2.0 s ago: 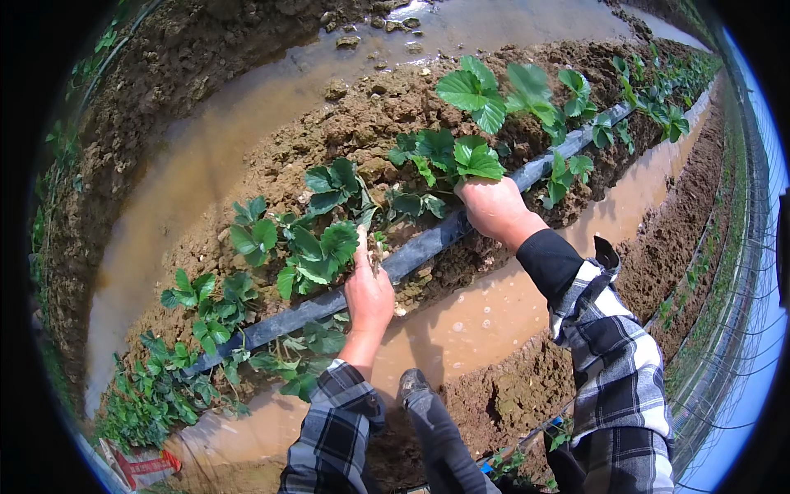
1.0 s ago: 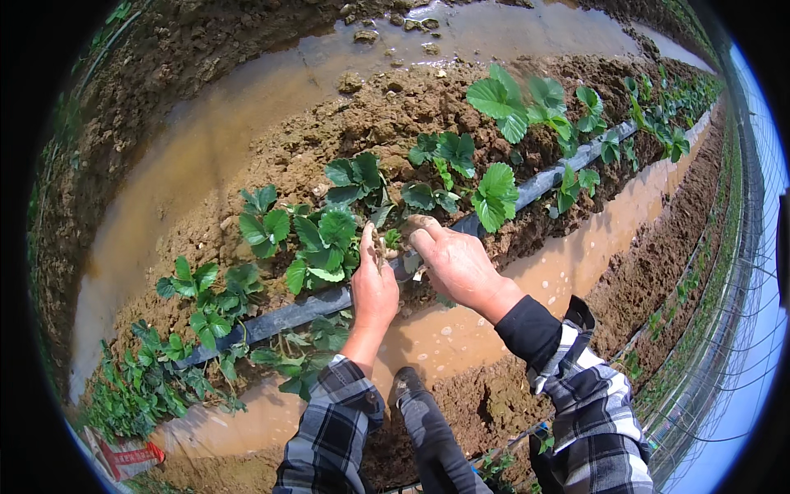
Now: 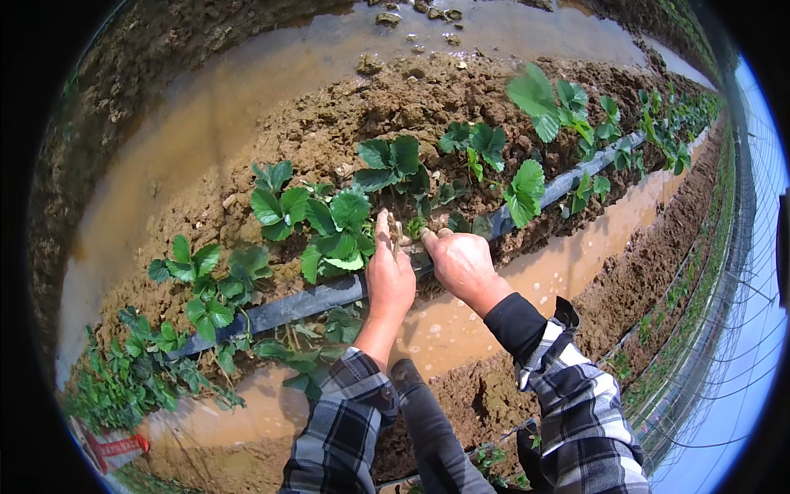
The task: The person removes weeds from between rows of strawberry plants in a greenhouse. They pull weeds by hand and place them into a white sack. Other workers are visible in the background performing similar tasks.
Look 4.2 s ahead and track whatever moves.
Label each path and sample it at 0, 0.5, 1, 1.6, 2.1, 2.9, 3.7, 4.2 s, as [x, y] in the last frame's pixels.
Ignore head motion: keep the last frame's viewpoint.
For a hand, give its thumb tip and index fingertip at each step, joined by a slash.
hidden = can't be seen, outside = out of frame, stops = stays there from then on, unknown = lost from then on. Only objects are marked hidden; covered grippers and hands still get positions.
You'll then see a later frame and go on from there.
large dark green strawberry leaf: [388, 162] [388, 162] [388, 162] [388, 162] [388, 162] [388, 162] [402, 163] [480, 330]
small dull green leaf: [444, 194] [444, 194] [444, 194] [444, 185] [458, 305] hidden hidden hidden
left hand: [396, 247]/[381, 211] [397, 249]/[378, 211] [396, 250]/[381, 219] [395, 250]/[377, 214] [395, 250]/[376, 211] [392, 246]/[390, 235] [395, 253]/[392, 251] [401, 257]/[395, 228]
right hand: [440, 252]/[436, 244] [423, 269]/[424, 266] [438, 235]/[436, 230] [429, 223]/[428, 214] [432, 236]/[434, 236] [425, 210]/[426, 209] [411, 215]/[412, 215] [465, 270]/[475, 260]

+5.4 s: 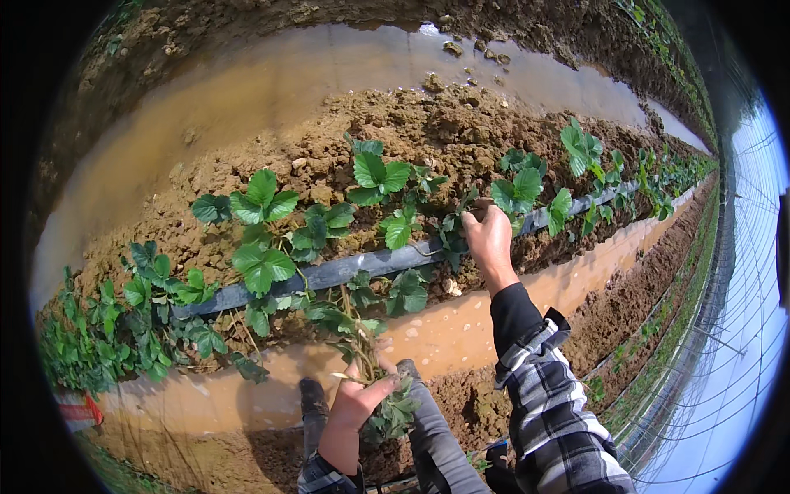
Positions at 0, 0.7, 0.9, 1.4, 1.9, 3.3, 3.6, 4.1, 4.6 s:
bunch of pulled weeds and leaves: [385, 401] [437, 267] [443, 276] [409, 401] [385, 392] [347, 383] [343, 383] [315, 393] [316, 394]
wilted yellowish leaf: hidden hidden hidden hidden [352, 149] [352, 149] [352, 149] [352, 149] [371, 165]
left hand: [395, 376]/[387, 346] [416, 261]/[417, 255] [422, 269]/[425, 266] [415, 412]/[414, 389] [386, 396]/[377, 379] [352, 378]/[348, 362] [348, 383]/[345, 365] [304, 378]/[307, 363] [304, 376]/[305, 361]
right hand: [461, 214]/[477, 206] [465, 250]/[455, 238] [467, 255]/[454, 240] [472, 260]/[459, 245] [410, 382]/[402, 359] [447, 235]/[444, 222] [464, 266]/[460, 260] [365, 241]/[352, 224] [388, 189]/[394, 184]

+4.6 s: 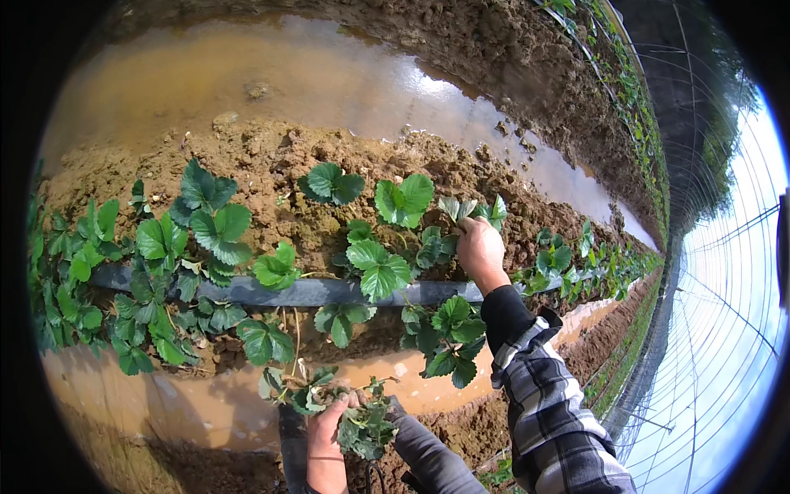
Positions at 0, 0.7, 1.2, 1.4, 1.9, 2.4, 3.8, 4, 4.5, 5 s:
bunch of pulled weeds and leaves: [354, 417] [363, 412] [362, 414] [364, 415] [353, 415] [358, 414] [362, 426] [369, 429] [370, 423] [386, 416]
wilted yellowish leaf: [457, 207] [518, 251] [504, 229] [499, 222] [366, 420] hidden hidden hidden hidden hidden
left hand: [343, 397]/[342, 381] [347, 393]/[348, 382] [352, 395]/[350, 384] [353, 396]/[348, 380] [351, 393]/[357, 376] [340, 384]/[355, 378] [356, 401]/[348, 380] [363, 403]/[360, 385] [363, 385]/[360, 382] [382, 391]/[379, 388]
right hand: [456, 231]/[459, 229] [515, 274]/[514, 269] [499, 239]/[495, 231] [513, 233]/[513, 229] [377, 417]/[376, 403] [414, 373]/[420, 347] [379, 390]/[379, 387] [375, 406]/[375, 398] [443, 309]/[456, 299] [462, 309]/[457, 301]

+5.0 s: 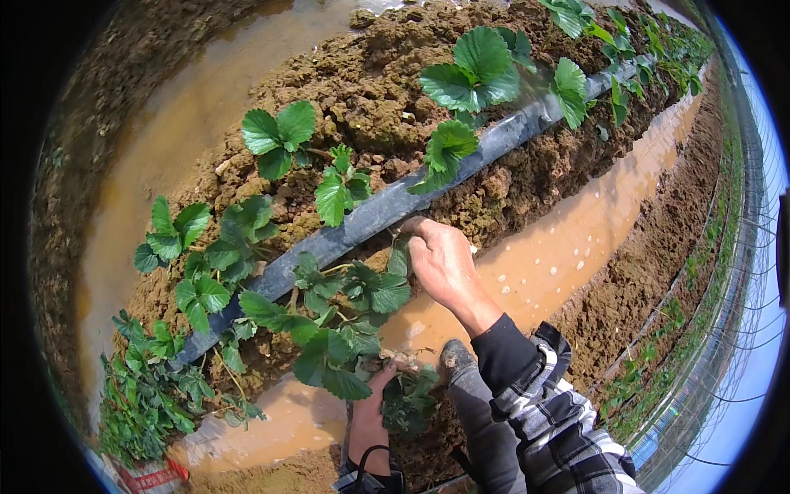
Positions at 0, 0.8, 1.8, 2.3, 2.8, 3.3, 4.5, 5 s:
bunch of pulled weeds and leaves: [405, 393] [400, 405] [340, 427] [344, 360] [338, 359] [363, 472] outside outside
left hand: [388, 366]/[391, 361] [376, 361]/[374, 348] [306, 405]/[306, 391] [356, 377]/[346, 342] [335, 383]/[320, 352] [352, 465]/[358, 447] [366, 485]/[381, 474] [360, 483]/[374, 468]
right hand: [404, 240]/[404, 227] [439, 224]/[442, 220] [380, 344]/[376, 315] [361, 287]/[365, 280] [356, 317]/[361, 314] [379, 267]/[384, 263] [323, 261]/[337, 275] [308, 292]/[337, 299]

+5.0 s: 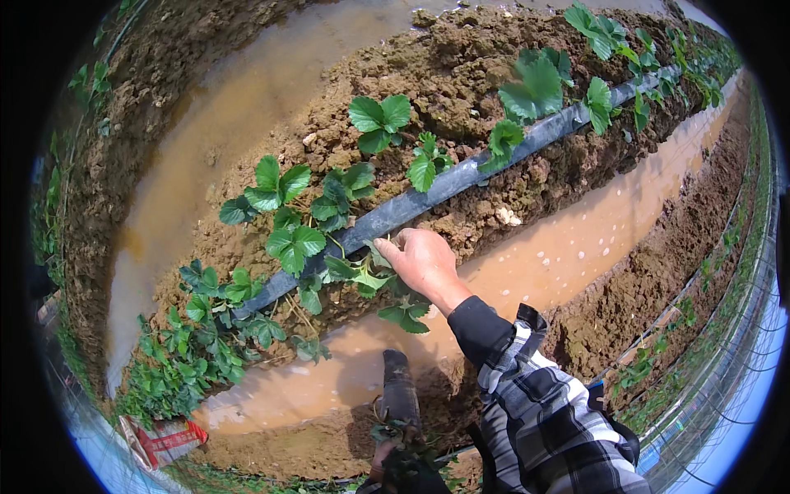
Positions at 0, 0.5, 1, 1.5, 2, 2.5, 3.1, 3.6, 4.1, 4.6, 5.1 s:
bunch of pulled weeds and leaves: [401, 451] [403, 448] [404, 450] [406, 450] [399, 450] [402, 449] [403, 449] [400, 446] [400, 452] [397, 450] [374, 444]
dark green leaf on long stem: hidden hidden hidden [409, 300] [403, 295] [420, 291] hidden hidden hidden [400, 292] [421, 285]
left hand: [393, 436]/[407, 423] [399, 435]/[414, 432] [397, 434]/[412, 429] [397, 436]/[410, 430] [392, 439]/[402, 433] [389, 436]/[406, 426] [380, 440]/[400, 427] [392, 436]/[408, 435] [387, 435]/[407, 433] [385, 432]/[400, 424] [363, 423]/[382, 417]
right hand: [383, 247]/[404, 256] [400, 235]/[404, 230] [397, 253]/[399, 249] [412, 249]/[413, 244] [405, 245]/[412, 238] [414, 245]/[410, 243] [387, 251]/[397, 259] [401, 246]/[401, 240] [400, 230]/[402, 230] [406, 234]/[412, 230] [432, 259]/[431, 256]

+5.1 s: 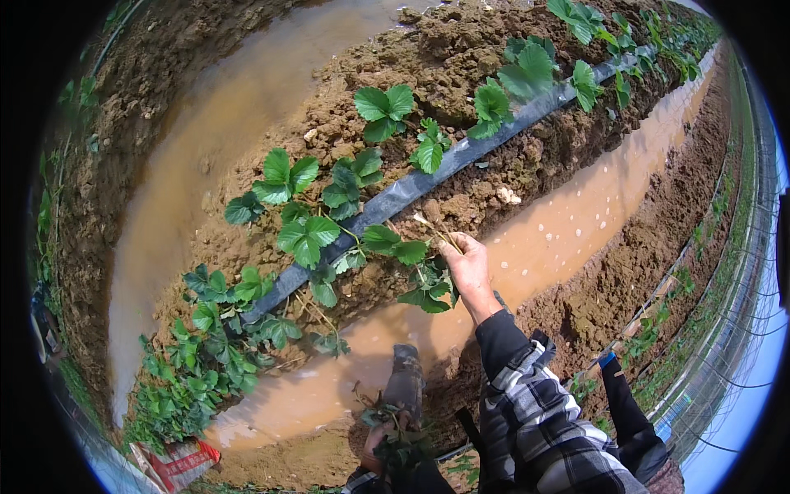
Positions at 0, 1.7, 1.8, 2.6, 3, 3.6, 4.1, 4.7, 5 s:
bunch of pulled weeds and leaves: [397, 438] [454, 435] [455, 435] [467, 431] [467, 429] [464, 432] [464, 431] [401, 393] [400, 416]
dark green leaf on long stem: [436, 266] [368, 182] [369, 182] [389, 187] [382, 188] [376, 185] [400, 165] [434, 332] [404, 355]
dark green strawberry leaf sprig: [351, 180] [351, 180] [351, 180] [366, 175] [358, 172] [344, 184] [365, 168] [344, 379] [329, 423]
left hand: [385, 419]/[402, 410] [437, 424]/[446, 422] [438, 424]/[447, 421] [452, 420]/[457, 415] [453, 420]/[457, 413] [449, 423]/[453, 418] [447, 423]/[451, 418] [389, 393]/[394, 373] [374, 403]/[384, 390]
right hand: [439, 244]/[437, 242] [382, 194]/[387, 182] [384, 196]/[388, 184] [394, 196]/[404, 192] [389, 196]/[399, 193] [387, 196]/[392, 189] [394, 176]/[396, 176] [402, 380]/[403, 373] [413, 423]/[403, 410]

